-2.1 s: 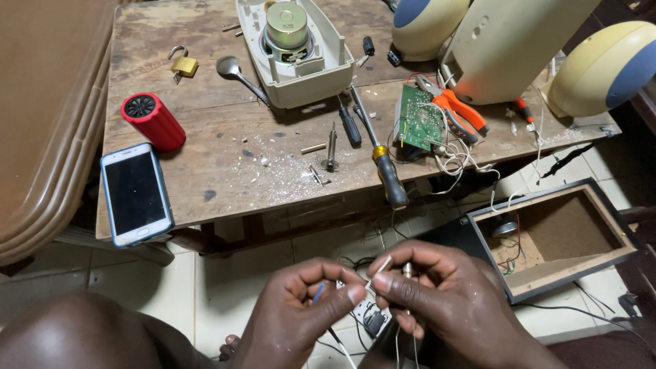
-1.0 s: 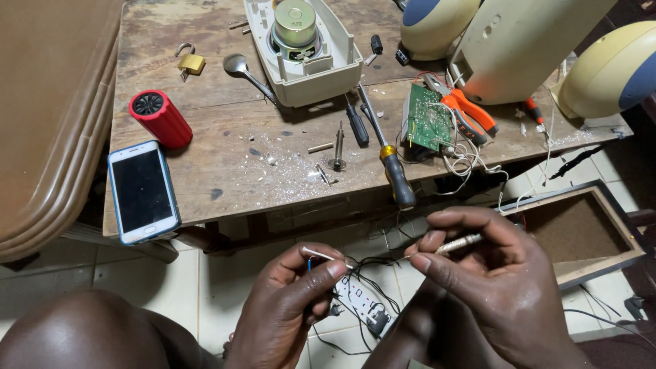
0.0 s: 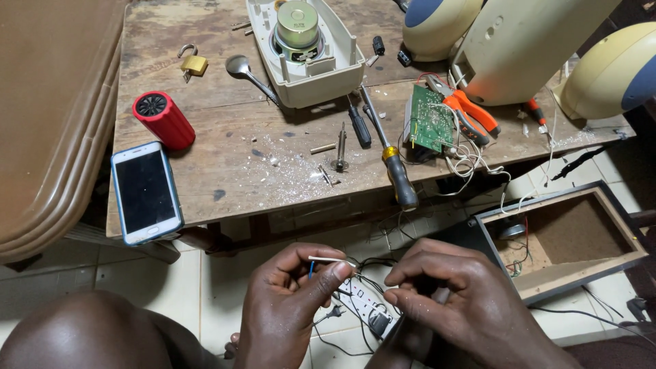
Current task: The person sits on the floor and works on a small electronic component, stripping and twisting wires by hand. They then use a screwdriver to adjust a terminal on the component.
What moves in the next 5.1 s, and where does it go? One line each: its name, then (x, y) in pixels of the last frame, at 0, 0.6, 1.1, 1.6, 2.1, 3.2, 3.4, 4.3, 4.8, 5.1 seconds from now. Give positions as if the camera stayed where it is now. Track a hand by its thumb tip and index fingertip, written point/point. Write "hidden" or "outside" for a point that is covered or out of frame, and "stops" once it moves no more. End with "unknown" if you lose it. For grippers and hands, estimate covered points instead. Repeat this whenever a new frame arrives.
metal heating element with white wire leads: (392, 288) (378, 284) (376, 272) (379, 276) (376, 286) (379, 287) (379, 288) stops
black power cord with blue wire end: (312, 270) (312, 269) (303, 261) (308, 265) (309, 269) (320, 274) (323, 277) (328, 278) (331, 280) (331, 283)
left hand: (348, 267)/(344, 260) (351, 267)/(345, 260) (333, 259)/(335, 258) (340, 268)/(343, 264) (339, 272)/(342, 262) (356, 278)/(355, 271) (361, 279)/(358, 274) (365, 282)/(362, 276) (367, 283)/(366, 279) (369, 285)/(366, 280)
right hand: (388, 295)/(385, 290) (386, 282)/(382, 284) (396, 282)/(398, 272) (398, 287)/(402, 281) (398, 288)/(403, 283) (392, 293)/(394, 284) (391, 293)/(394, 281) (394, 275)/(390, 292) (389, 282)/(385, 288) (381, 289)/(377, 292)

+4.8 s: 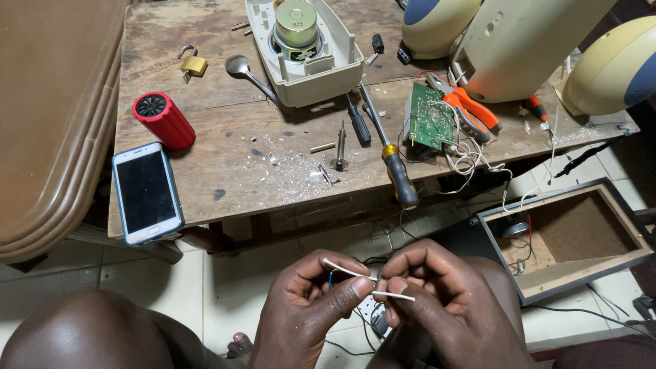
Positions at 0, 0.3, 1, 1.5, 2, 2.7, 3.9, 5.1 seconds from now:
metal heating element with white wire leads: (382, 291) (381, 292) (376, 283) (370, 279) (374, 291) (356, 279) (364, 276) (365, 282)
black power cord with blue wire end: (331, 279) (332, 282) (330, 270) (320, 268) (312, 282) (298, 265) (303, 280) (305, 292)
left hand: (368, 281)/(366, 278) (370, 283)/(366, 279) (354, 271)/(360, 255) (344, 266)/(346, 266) (347, 275)/(344, 277) (327, 257)/(327, 264) (342, 265)/(345, 265) (352, 275)/(351, 274)
right hand: (390, 280)/(386, 287) (382, 287)/(377, 291) (383, 283)/(381, 280) (378, 291)/(379, 276) (374, 303)/(371, 285) (377, 299)/(368, 290) (381, 295)/(366, 274) (375, 296)/(368, 297)

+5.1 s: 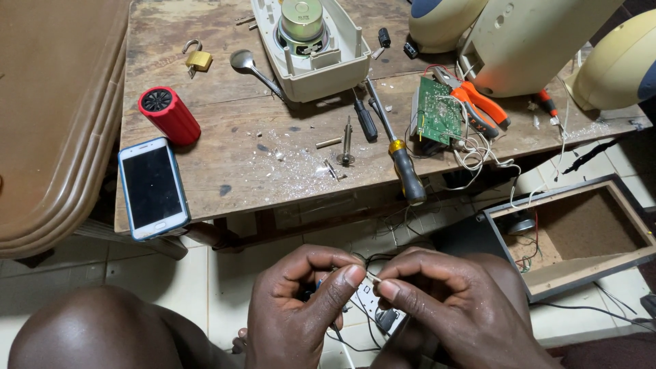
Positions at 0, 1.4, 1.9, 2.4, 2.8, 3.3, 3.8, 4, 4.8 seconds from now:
metal heating element with white wire leads: (373, 278) (385, 273) (402, 257) (425, 248) (470, 215) (437, 243) (413, 263) (407, 266) (365, 262)
black power cord with blue wire end: (313, 287) (329, 284) (325, 255) (358, 261) (341, 252) (336, 262) (352, 278) (355, 278) (304, 244)
left hand: (360, 270)/(359, 269) (373, 272)/(369, 275) (344, 252)/(360, 259) (367, 268)/(379, 268) (345, 260)/(361, 263) (363, 269)/(353, 257) (390, 293)/(374, 270) (386, 287)/(377, 275) (331, 249)/(319, 233)
right hand: (383, 291)/(376, 293) (387, 288)/(382, 279) (389, 279)/(385, 264) (412, 252)/(410, 258) (463, 220)/(458, 219) (432, 249)/(427, 252) (407, 271)/(401, 273) (396, 276)/(391, 280) (395, 281)/(365, 292)

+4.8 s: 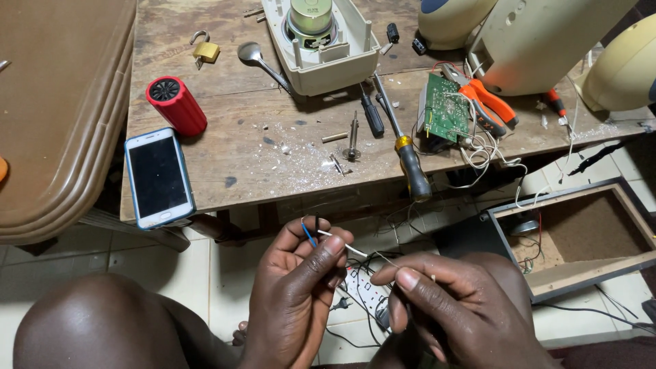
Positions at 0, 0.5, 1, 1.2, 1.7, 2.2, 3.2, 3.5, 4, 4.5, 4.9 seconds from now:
metal heating element with white wire leads: (371, 256) (369, 262) (369, 264) (369, 264) (375, 268) (376, 269) (382, 270) (383, 273) (382, 271) (384, 275) (385, 277)
black power cord with blue wire end: (311, 237) (309, 235) (311, 235) (312, 235) (317, 241) (328, 248) (335, 254) (340, 255) (338, 251) (342, 254) (342, 257)
left hand: (337, 243)/(325, 226) (333, 241)/(326, 227) (335, 242)/(328, 229) (336, 243)/(329, 228) (345, 248)/(330, 231) (358, 255)/(345, 242) (373, 263)/(355, 248) (377, 266)/(359, 255) (364, 252)/(359, 252) (376, 262)/(364, 245) (371, 261)/(364, 255)
right hand: (401, 276)/(370, 286) (396, 282)/(367, 292) (396, 285)/(366, 295) (395, 284)/(366, 294) (392, 286)/(364, 294) (386, 282)/(372, 306) (396, 277)/(396, 282) (396, 280)/(397, 281) (391, 280)/(392, 283) (392, 283)/(396, 285) (389, 283)/(396, 291)

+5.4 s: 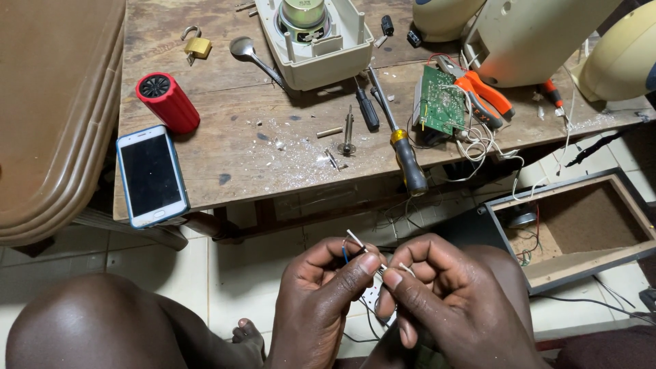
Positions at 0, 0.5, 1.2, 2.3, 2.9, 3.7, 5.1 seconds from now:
metal heating element with white wire leads: (384, 270) (384, 267) (383, 268) (390, 261) (380, 278) (388, 301) (382, 272)
black power cord with blue wire end: (345, 254) (342, 253) (345, 256) (339, 249) (326, 250) (324, 253) (314, 239)
left hand: (374, 259)/(371, 258) (370, 258)/(367, 256) (374, 260)/(368, 260) (369, 258)/(367, 233) (355, 248)/(349, 249) (354, 247)/(351, 248) (339, 237)/(343, 234)
right hand: (386, 277)/(389, 283) (388, 276)/(386, 284) (392, 274)/(388, 285) (396, 273)/(401, 253) (381, 292)/(391, 271) (380, 296)/(381, 304) (388, 284)/(379, 280)

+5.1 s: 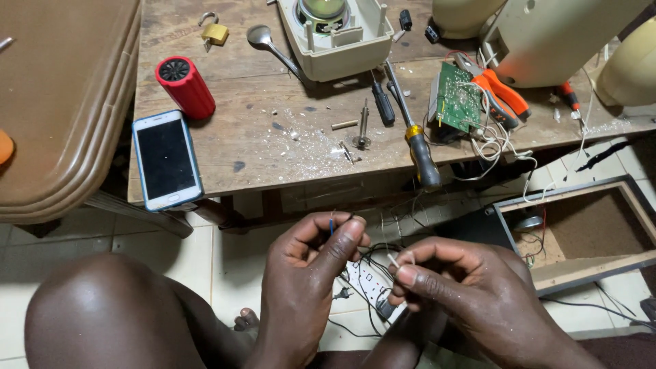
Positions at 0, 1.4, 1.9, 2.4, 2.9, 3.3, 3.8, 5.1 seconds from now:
metal heating element with white wire leads: (396, 264) (394, 284) (419, 273) (405, 276) (414, 286) (418, 294) (411, 290) (408, 283)
black power cord with blue wire end: (332, 228) (351, 255) (353, 256) (371, 239) (400, 264) (410, 272) (409, 275) (404, 267)
left hand: (358, 226)/(361, 224) (396, 264)/(379, 250) (399, 259)/(384, 248) (362, 237)/(393, 228) (400, 264)/(406, 261) (411, 275)/(410, 268) (410, 277)/(409, 271) (407, 276)/(400, 270)
right hand: (403, 276)/(393, 272) (383, 303)/(371, 261) (400, 278)/(397, 281) (415, 266)/(413, 264) (415, 267)/(415, 258) (416, 279)/(409, 276) (413, 287)/(416, 281) (421, 272)/(401, 259)

